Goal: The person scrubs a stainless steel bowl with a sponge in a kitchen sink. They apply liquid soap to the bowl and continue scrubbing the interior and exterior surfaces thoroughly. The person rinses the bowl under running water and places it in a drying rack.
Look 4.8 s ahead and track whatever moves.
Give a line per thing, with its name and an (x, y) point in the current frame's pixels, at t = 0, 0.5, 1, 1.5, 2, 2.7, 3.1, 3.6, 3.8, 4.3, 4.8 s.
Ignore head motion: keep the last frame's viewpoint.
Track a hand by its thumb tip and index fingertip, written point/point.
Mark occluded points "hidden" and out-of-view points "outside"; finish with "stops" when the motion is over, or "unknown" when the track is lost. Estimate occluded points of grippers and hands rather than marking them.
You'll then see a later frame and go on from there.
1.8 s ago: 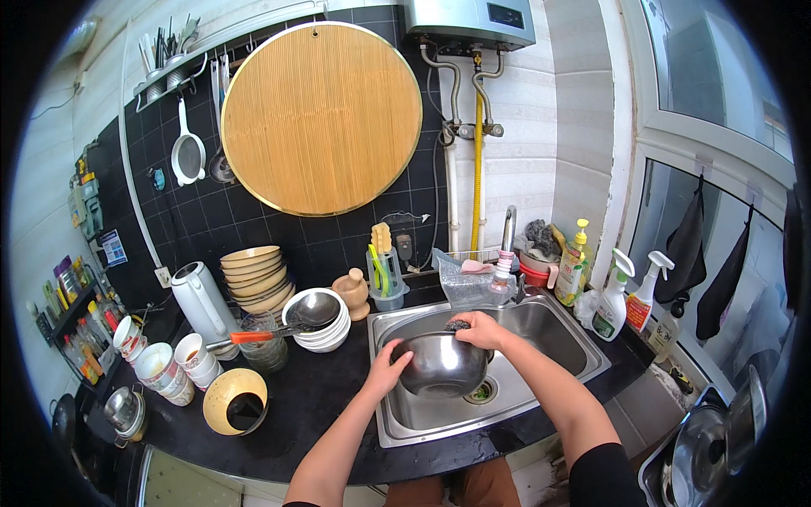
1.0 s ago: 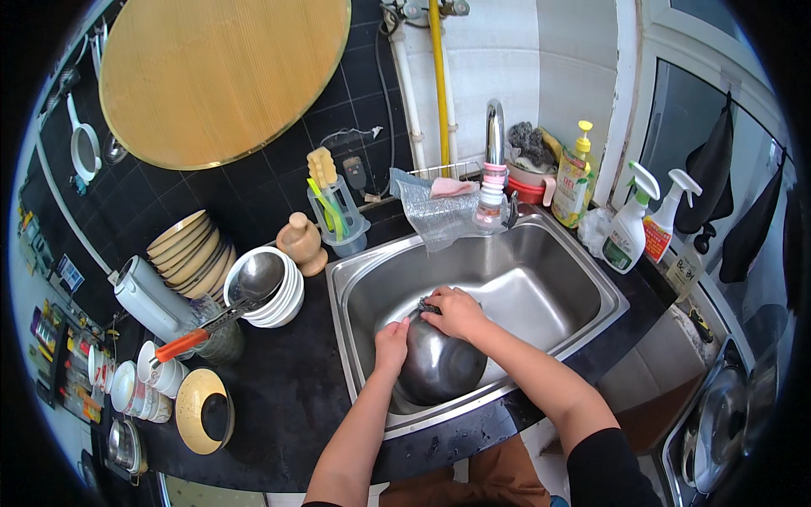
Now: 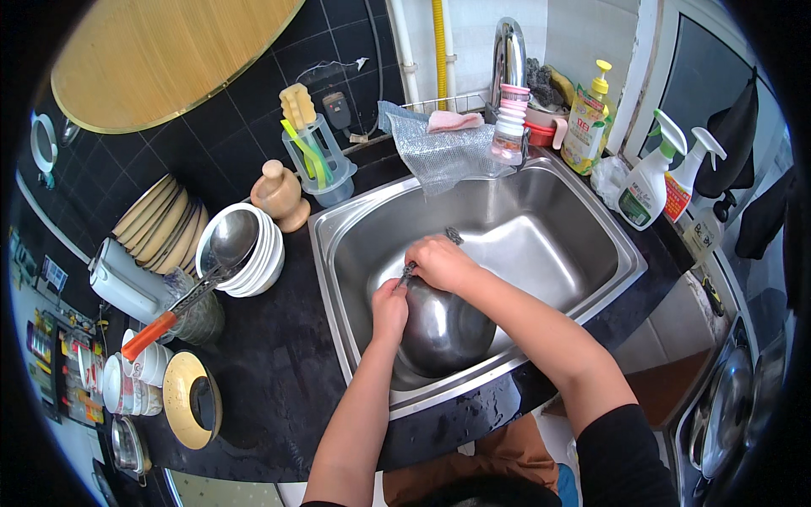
steel wool scrubber: (428, 256) (429, 261) (446, 252) (434, 261) (455, 251) (450, 252) (462, 250) (462, 248) (438, 256) (463, 247) (458, 250)
right hand: (415, 271)/(413, 266) (415, 267)/(414, 264) (422, 262)/(418, 258) (420, 266)/(416, 262) (434, 253)/(430, 251) (432, 253)/(429, 251) (441, 250)/(439, 248) (442, 251)/(439, 248) (426, 258)/(423, 256) (442, 251)/(442, 247) (443, 252)/(440, 246)

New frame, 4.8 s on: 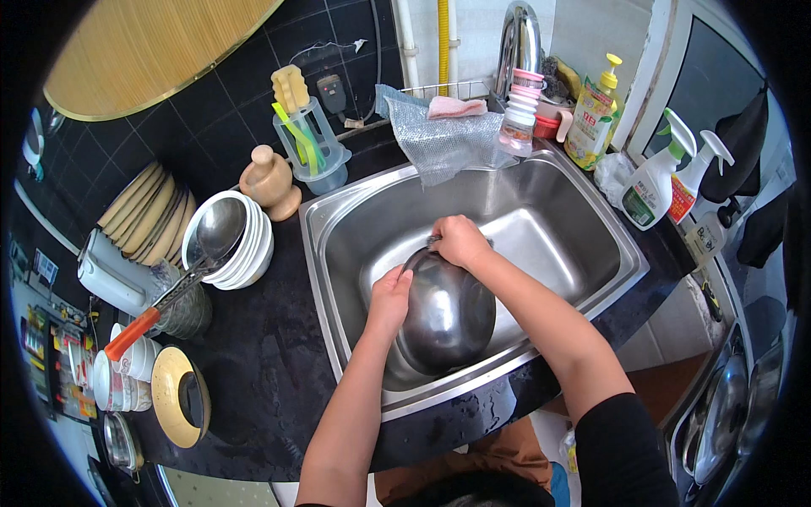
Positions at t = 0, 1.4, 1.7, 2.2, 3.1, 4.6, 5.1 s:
stainless steel bowl: (447, 311) (443, 321) (444, 315) (444, 318) (449, 287) (447, 303) (452, 310)
steel wool scrubber: (456, 242) (441, 248) (452, 242) (440, 246) (498, 219) (453, 243) (468, 248)
left hand: (410, 270)/(415, 265) (407, 271)/(413, 268) (407, 269)/(412, 265) (409, 269)/(416, 265) (385, 260)/(399, 259) (407, 268)/(414, 266) (414, 269)/(418, 266)
right hand: (441, 243)/(438, 237) (422, 253)/(417, 250) (429, 246)/(426, 242) (425, 254)/(423, 250) (496, 214)/(501, 214) (452, 249)/(449, 240) (437, 249)/(439, 244)

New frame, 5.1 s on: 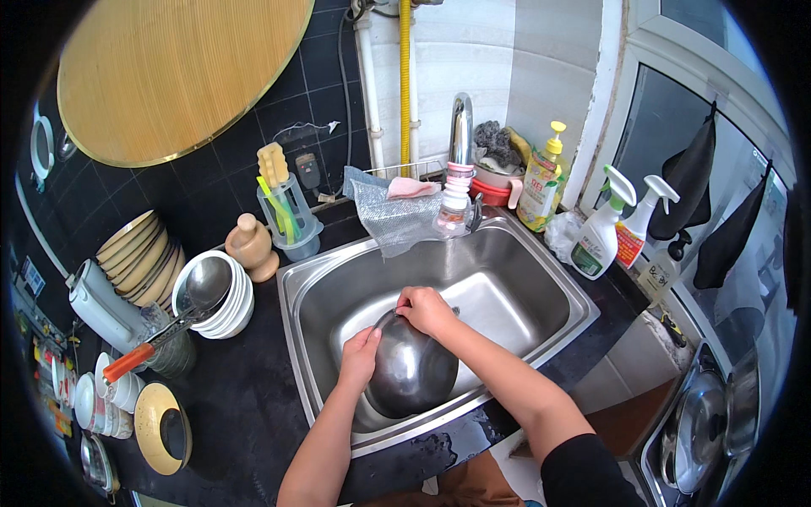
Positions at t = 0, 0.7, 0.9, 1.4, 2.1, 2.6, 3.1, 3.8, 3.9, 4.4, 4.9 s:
steel wool scrubber: (426, 311) (424, 306) (416, 311) (425, 310) (430, 307) (421, 310) (424, 307) (414, 311) (421, 310) (424, 309) (408, 317)
right hand: (397, 311)/(400, 307) (406, 309)/(408, 307) (390, 315)/(389, 313) (398, 306)/(394, 306) (419, 309)/(419, 305) (399, 309)/(398, 305) (408, 302)/(405, 300) (396, 308)/(390, 306) (401, 306)/(396, 304) (406, 303)/(402, 301) (391, 314)/(388, 312)

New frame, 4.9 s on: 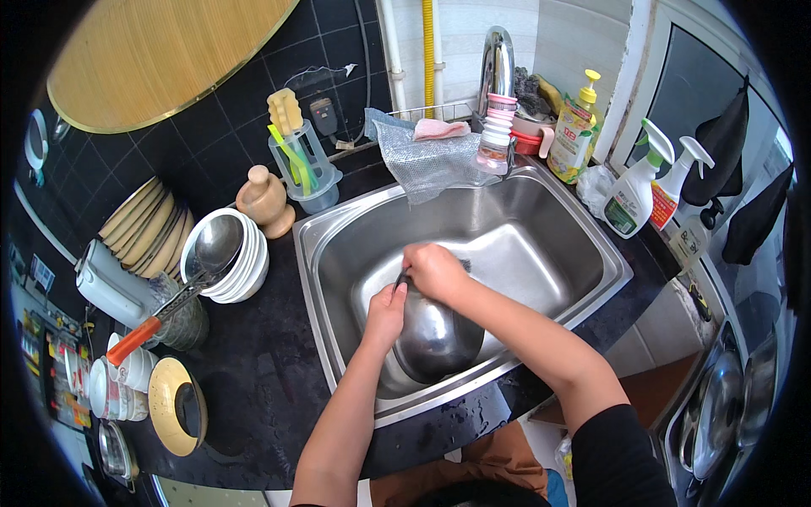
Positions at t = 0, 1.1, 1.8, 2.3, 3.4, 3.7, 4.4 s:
stainless steel bowl: (437, 327) (442, 293) (435, 312) (454, 297) (437, 320) stops
steel wool scrubber: (435, 270) (496, 282) (443, 252) (490, 241) (430, 258) (430, 258) (432, 271)
left hand: (403, 283)/(411, 290) (404, 286)/(409, 299) (404, 282)/(411, 288) (410, 288)/(417, 300) (400, 284)/(401, 305) unknown
right hand: (417, 267)/(413, 265) (472, 252)/(470, 247) (447, 255)/(433, 245) (485, 237)/(480, 239) (434, 263)/(430, 256) (432, 262)/(428, 256) (421, 267)/(417, 265)

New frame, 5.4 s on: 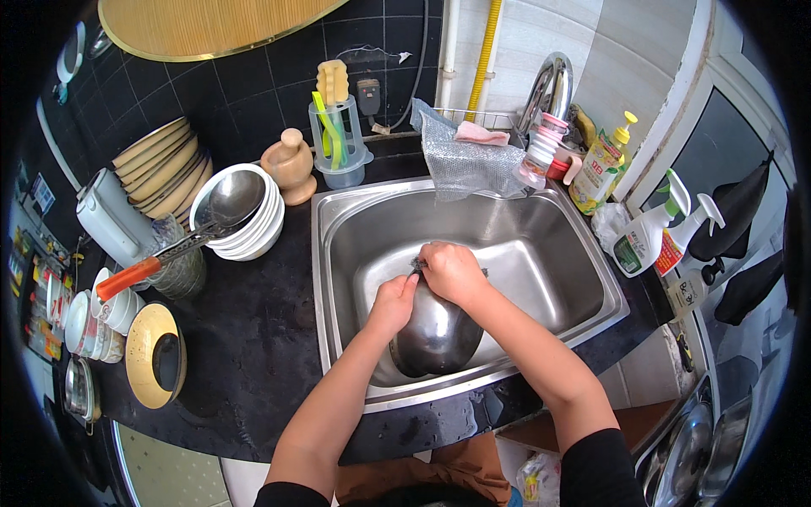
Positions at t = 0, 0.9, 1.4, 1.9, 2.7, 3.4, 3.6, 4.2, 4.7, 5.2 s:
stainless steel bowl: (436, 323) (441, 319) (441, 317) (441, 316) (459, 304) (444, 321) (443, 321) (438, 324) (439, 322) (445, 301)
steel wool scrubber: (440, 266) (447, 255) (450, 253) (456, 252) (517, 289) (457, 263) (464, 265) (462, 268) (462, 263) (506, 273)
left hand: (415, 275)/(413, 294) (418, 275)/(414, 295) (420, 277)/(416, 296) (422, 277)/(416, 296) (433, 284)/(429, 300) (417, 276)/(418, 294) (416, 276)/(416, 294) (414, 276)/(415, 295) (412, 278)/(412, 298) (408, 264)/(411, 278)
right hand: (431, 262)/(433, 259) (441, 259)/(446, 255) (449, 257)/(451, 252) (454, 258)/(455, 251) (488, 255)/(488, 253) (447, 269)/(447, 261) (445, 267)/(444, 258) (435, 263)/(434, 256) (443, 262)/(442, 256) (494, 260)/(495, 252)

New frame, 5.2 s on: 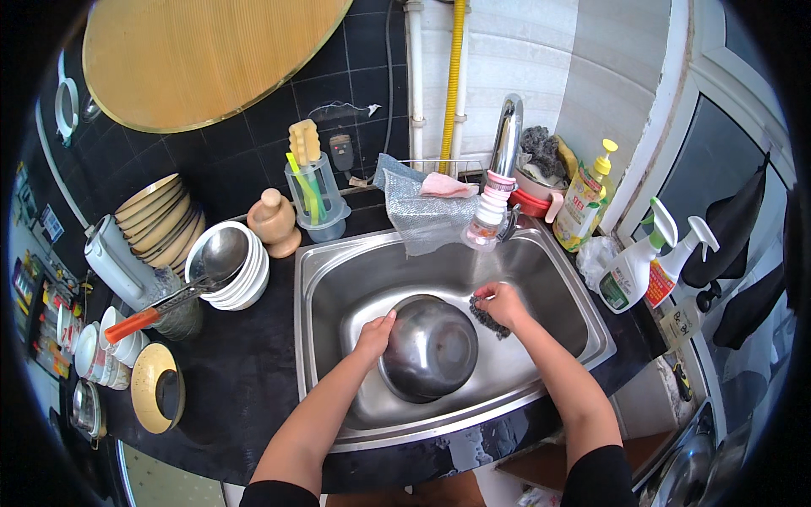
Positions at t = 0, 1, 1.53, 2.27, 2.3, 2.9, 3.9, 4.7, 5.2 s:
stainless steel bowl: (428, 346) (431, 362) (449, 341) (436, 339) (435, 340) (446, 347) stops
steel wool scrubber: (489, 317) (496, 353) (506, 336) (391, 316) (388, 320) (399, 343) (399, 342) (396, 343) (417, 315)
left hand: (391, 312)/(396, 324) (398, 329)/(384, 346) (440, 393)/(446, 384) (400, 324)/(386, 311) (398, 327)/(384, 317) (400, 343)/(396, 338) (397, 345)/(396, 340) (397, 345)/(397, 341) (409, 317)/(411, 315)
right hand: (477, 305)/(478, 296) (476, 341)/(466, 333) (497, 326)/(485, 315) (425, 320)/(425, 297) (424, 326)/(424, 300) (430, 333)/(435, 306) (427, 334)/(431, 306) unknown

